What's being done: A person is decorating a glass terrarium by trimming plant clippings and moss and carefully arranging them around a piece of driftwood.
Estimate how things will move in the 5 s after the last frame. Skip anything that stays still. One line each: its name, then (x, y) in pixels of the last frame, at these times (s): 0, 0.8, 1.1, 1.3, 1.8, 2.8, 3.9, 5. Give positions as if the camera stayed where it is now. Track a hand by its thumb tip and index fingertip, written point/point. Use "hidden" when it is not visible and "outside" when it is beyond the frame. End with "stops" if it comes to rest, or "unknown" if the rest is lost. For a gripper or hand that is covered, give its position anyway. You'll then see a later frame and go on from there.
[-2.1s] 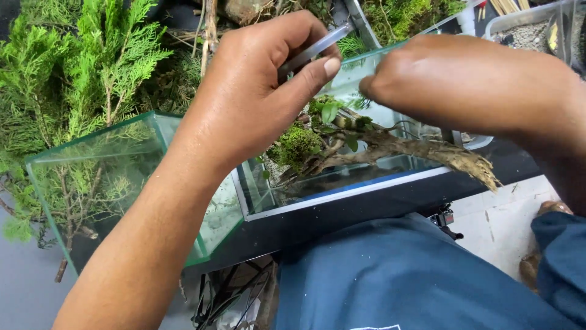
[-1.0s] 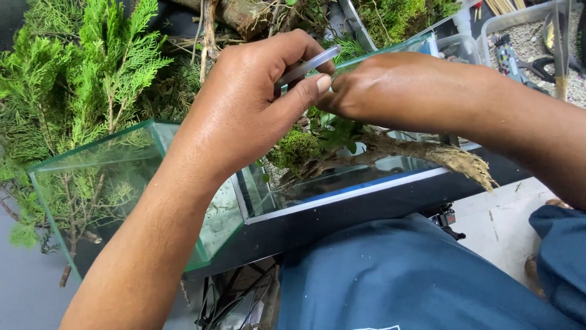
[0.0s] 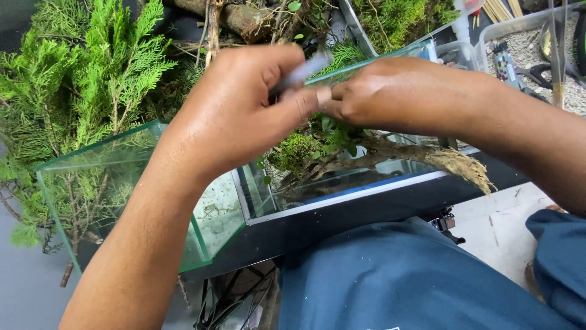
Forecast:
small translucent glue tube: (303, 72) (334, 157) (339, 159) (341, 157) hidden hidden hidden hidden
long metal tweezers: (557, 55) (557, 55) (557, 55) (557, 55) (557, 55) (557, 55) (566, 86) (466, 104)
green conifer sprig: (335, 134) (338, 124) (337, 127) (338, 126) (340, 128) (339, 117) (338, 110) (340, 109)
left hand: (326, 98)/(284, 112) (312, 153)/(326, 151) (302, 152)/(310, 160) (326, 147)/(322, 150) (307, 130)/(313, 126) (311, 114)/(299, 129) (309, 114)/(304, 130) (288, 129)/(303, 126)
right hand: (344, 112)/(355, 108) (359, 105)/(338, 115) (358, 110)/(341, 113) (364, 109)/(348, 110) (370, 103)/(332, 106) (378, 105)/(390, 119) (500, 20)/(486, 20) (532, 120)/(507, 86)

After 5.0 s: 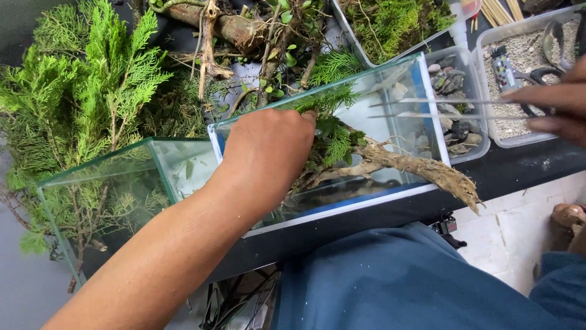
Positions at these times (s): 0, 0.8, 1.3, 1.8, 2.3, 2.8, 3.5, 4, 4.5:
long metal tweezers: (462, 109) (378, 110) stops
left hand: (279, 140)/(295, 137) (277, 138)/(295, 132) (262, 140)/(303, 122) (262, 137)/(314, 109) (267, 141)/(316, 106) (262, 143)/(319, 108) (267, 142)/(315, 108) (270, 143)/(314, 113) (267, 144)/(315, 115)
right hand: (528, 126)/(503, 92) (436, 120)/(425, 125) (446, 123)/(422, 112) (440, 124)/(418, 117) (438, 125)/(415, 114) (439, 128)/(423, 110) (444, 130)/(415, 112) (442, 129)/(415, 109) (442, 129)/(407, 105)

